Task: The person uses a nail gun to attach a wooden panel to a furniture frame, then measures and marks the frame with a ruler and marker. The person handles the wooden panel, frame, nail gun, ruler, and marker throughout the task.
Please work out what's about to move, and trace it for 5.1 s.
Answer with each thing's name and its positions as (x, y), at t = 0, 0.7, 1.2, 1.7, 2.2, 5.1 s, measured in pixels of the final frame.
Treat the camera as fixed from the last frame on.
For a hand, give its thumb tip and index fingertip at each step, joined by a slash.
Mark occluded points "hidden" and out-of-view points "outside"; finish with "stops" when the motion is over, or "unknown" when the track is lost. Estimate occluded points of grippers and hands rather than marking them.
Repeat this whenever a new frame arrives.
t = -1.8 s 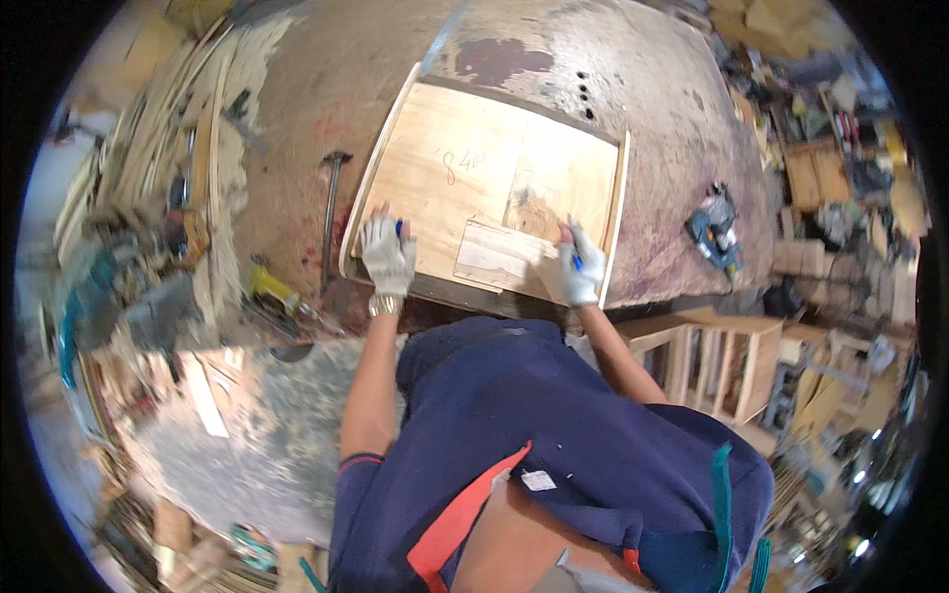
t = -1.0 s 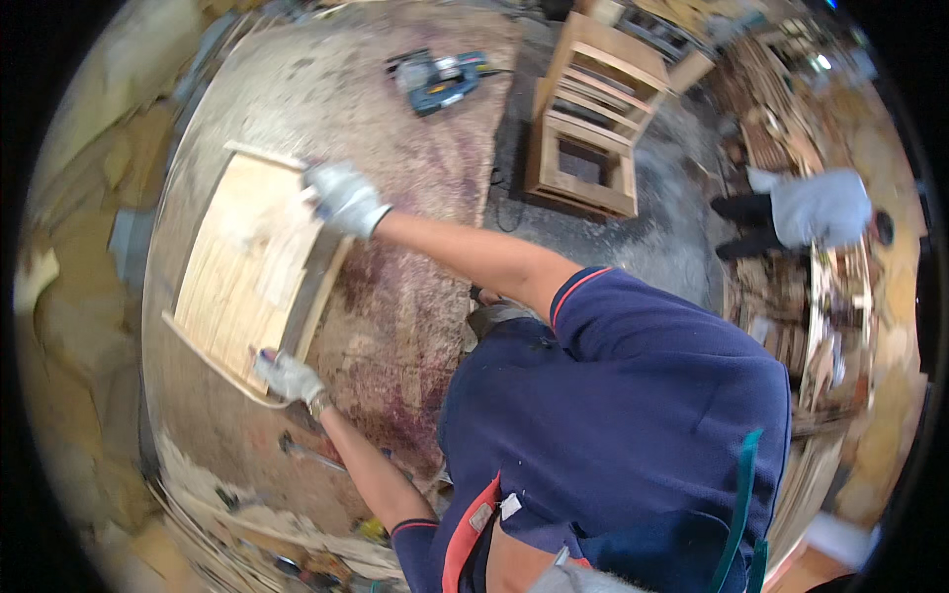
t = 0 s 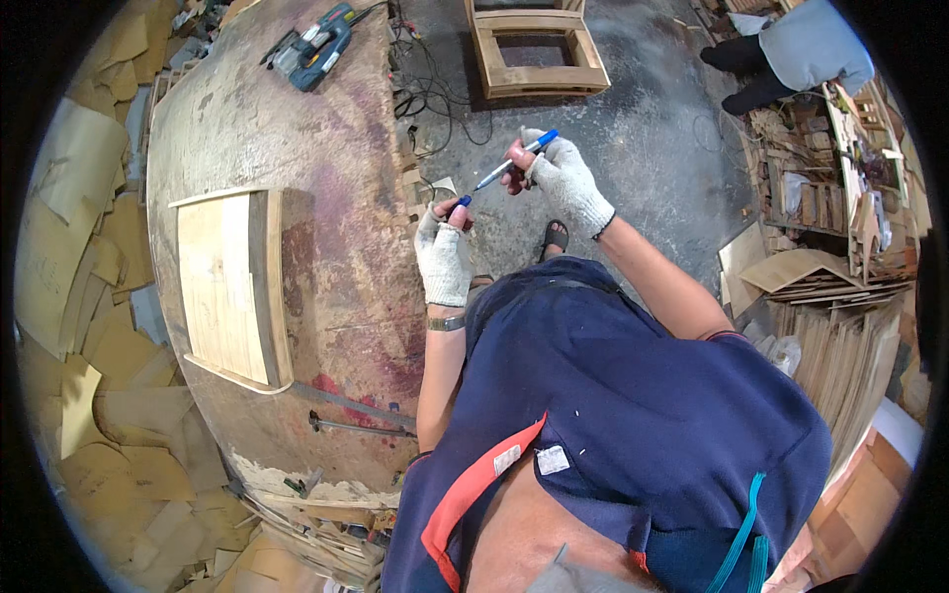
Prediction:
blue and white marker: (515, 160) (643, 143) (641, 99) (638, 63) (659, 76) hidden
blue marker cap: (463, 202) (624, 154) (609, 98) (607, 60) (622, 70) hidden
left hand: (459, 209)/(459, 204) (620, 157)/(618, 150) (617, 102)/(617, 98) (610, 63)/(609, 59) (631, 78)/(623, 75) (660, 238)/(667, 238)
right hand: (508, 152)/(509, 160) (636, 133)/(628, 152) (654, 88)/(642, 97) (650, 55)/(637, 63) (682, 71)/(669, 80) (805, 549)/(804, 532)

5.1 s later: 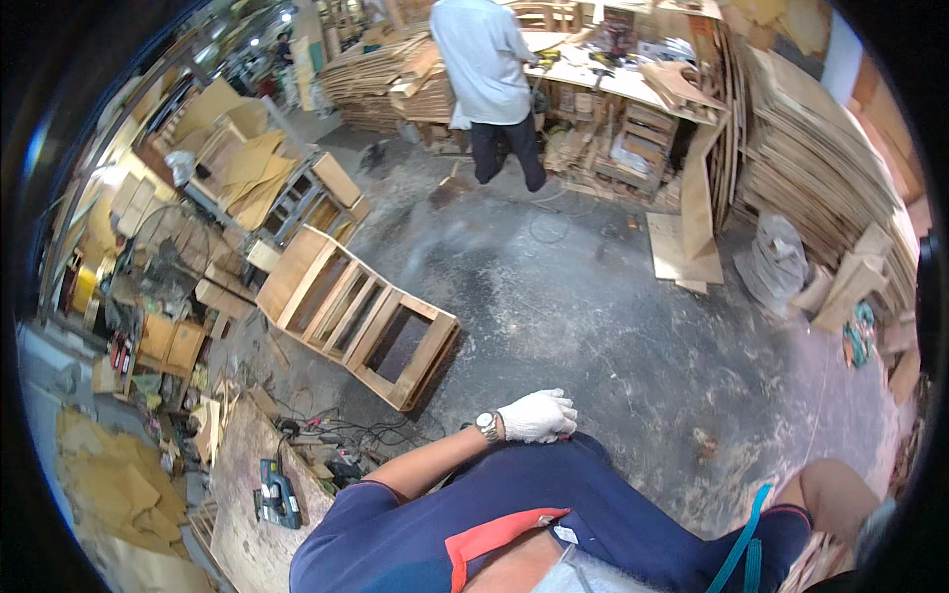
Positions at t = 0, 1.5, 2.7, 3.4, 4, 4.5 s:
slatted wooden furniture frame: (359, 316) (359, 316) (359, 316) (359, 316) (366, 324) (380, 327)
left hand: (554, 441)/(558, 435) (505, 416)/(499, 409) (354, 482)/(328, 474) (362, 496)/(349, 495) (354, 502)/(346, 506) (346, 495)/(338, 501)

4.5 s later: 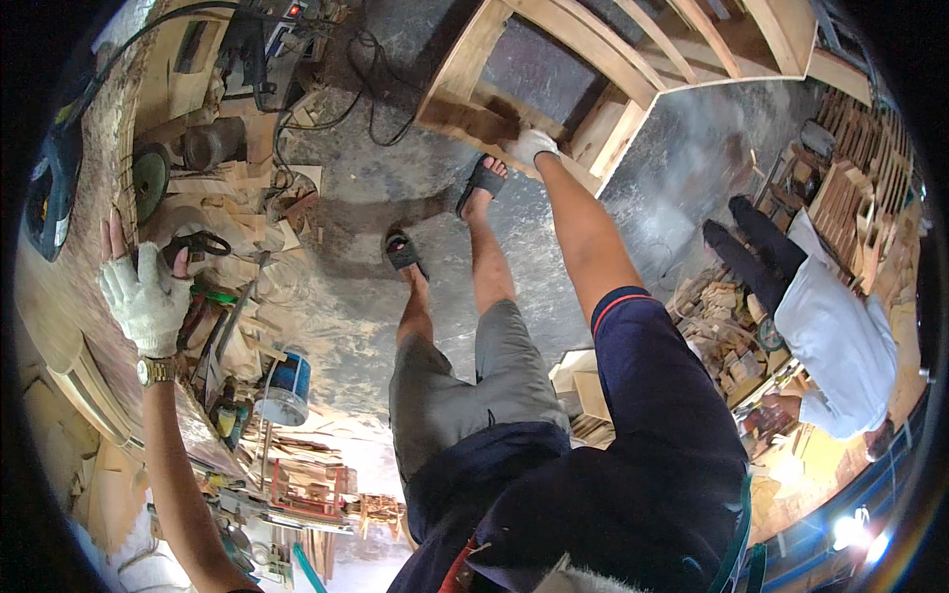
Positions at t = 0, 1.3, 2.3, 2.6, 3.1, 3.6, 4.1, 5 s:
slatted wooden furniture frame: (601, 67) (539, 174) (507, 182) (500, 194) (503, 201) (535, 181) (528, 195) (509, 223)
long steel ruler: hidden hidden (174, 469) (174, 469) (178, 469) (198, 506) (238, 510) (303, 496)
left hand: (170, 236)/(148, 238) (181, 210)/(149, 196) (191, 371)/(185, 364) (204, 431)/(211, 441) (206, 424)/(209, 441) (205, 472)/(211, 473) (280, 472)/(281, 471) (408, 473)/(404, 470)
right hand: (500, 144)/(522, 127) (440, 299)/(459, 272) (490, 333)/(491, 332) (460, 308)/(464, 305) (378, 285)/(384, 277) (544, 318)/(547, 316) (508, 319)/(509, 321) (294, 463)/(299, 447)

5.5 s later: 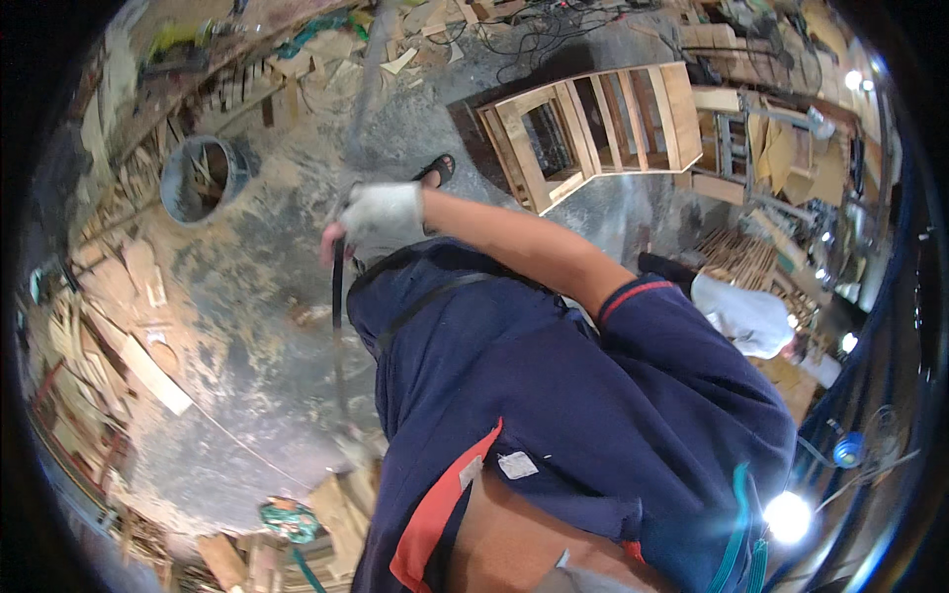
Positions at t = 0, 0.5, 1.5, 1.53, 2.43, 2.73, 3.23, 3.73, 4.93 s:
long steel ruler: (338, 282) (601, 191) (592, 199) (594, 199) (563, 183) (559, 183) (566, 174) (579, 175) (575, 176)
left hand: (338, 417)/(316, 425) (301, 274)/(276, 276) (472, 177)/(464, 183) (473, 176)/(466, 182) (508, 162)/(510, 161) stops
right hand: (334, 226)/(332, 244) (609, 177)/(591, 183) (583, 184)/(578, 182) (589, 180)/(584, 179) (571, 190)/(555, 171) (557, 188)/(541, 164) (560, 175)/(550, 154) (597, 168)/(586, 159) (586, 170)/(576, 162)

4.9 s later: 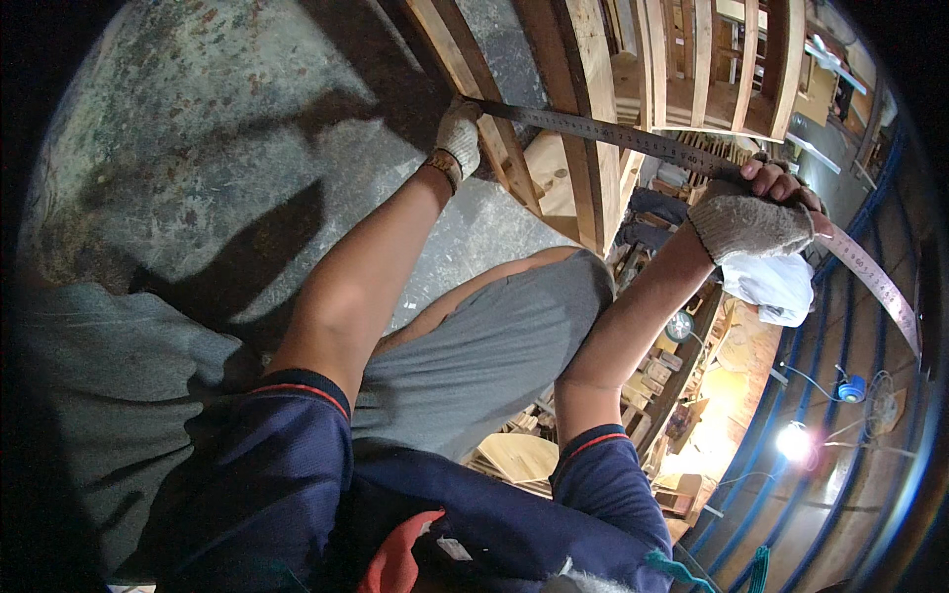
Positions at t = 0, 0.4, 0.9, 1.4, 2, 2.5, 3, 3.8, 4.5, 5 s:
long steel ruler: (704, 163) (696, 176) (488, 182) (490, 188) (744, 97) (678, 21) outside outside outside (731, 122)
blue and white marker: hidden hidden hidden hidden (676, 146) (638, 137) (616, 113) (614, 126) (623, 146) (716, 147)
blue marker cap: hidden hidden hidden hidden hidden (658, 74) (634, 27) outside outside (623, 44)
left hand: (472, 99)/(480, 94) (568, 76)/(542, 48) (691, 207)/(675, 176) unknown
right hand: (829, 246)/(798, 196) (830, 236)/(802, 197) (770, 327)/(756, 320) (667, 301)/(653, 287) (705, 141)/(680, 137) (678, 93)/(652, 109) (625, 127)/(612, 124) (616, 108)/(595, 99) (629, 124)/(616, 118) (744, 122)/(721, 105)

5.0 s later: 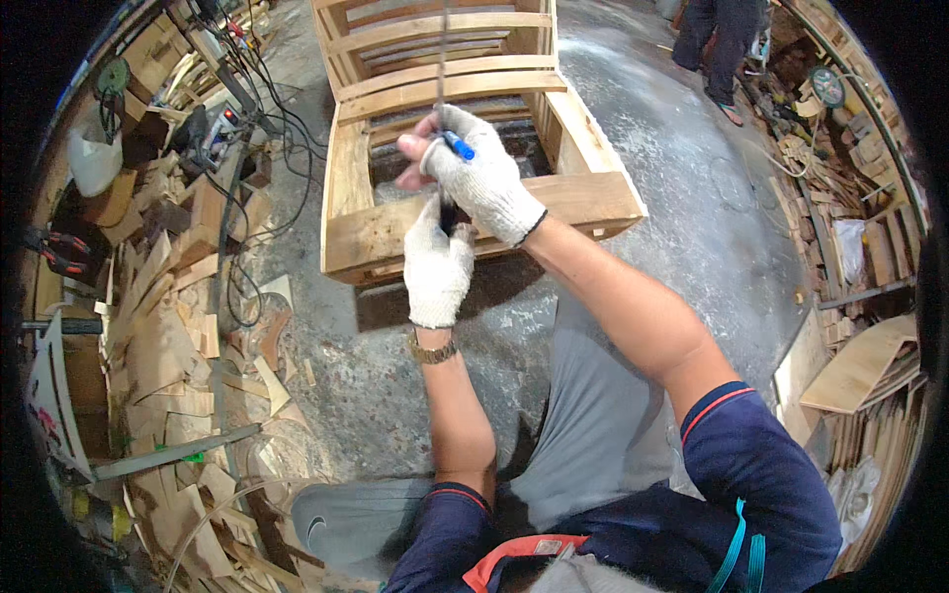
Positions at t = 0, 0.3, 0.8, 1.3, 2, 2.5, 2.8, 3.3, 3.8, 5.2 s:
slatted wooden furniture frame: (452, 104) (452, 104) (419, 122) (475, 128) (509, 125) (560, 102) stops
long steel ruler: (440, 96) (480, 55) (545, 64) (665, 211) (778, 255) (665, 144) outside outside outside outside
blue and white marker: (452, 144) (475, 106) (552, 98) (732, 130) (819, 195) (694, 59) outside (531, 153) (527, 141) (510, 157)
blue marker cap: (386, 210) (417, 206) hidden hidden hidden hidden hidden hidden hidden hidden
left hand: (461, 216)/(442, 193) (437, 210)/(417, 176) (274, 239)/(292, 232) (419, 262)/(424, 259) (697, 262)/(692, 257) (602, 151)/(589, 133) (463, 51)/(459, 55) outside outside outside
right hand: (399, 141)/(408, 139) (441, 57)/(440, 88) (523, 44)/(508, 78) (718, 62)/(676, 85) (846, 156)/(787, 151) outside outside (512, 144)/(513, 156) (516, 135)/(512, 147) (519, 140)/(519, 143)

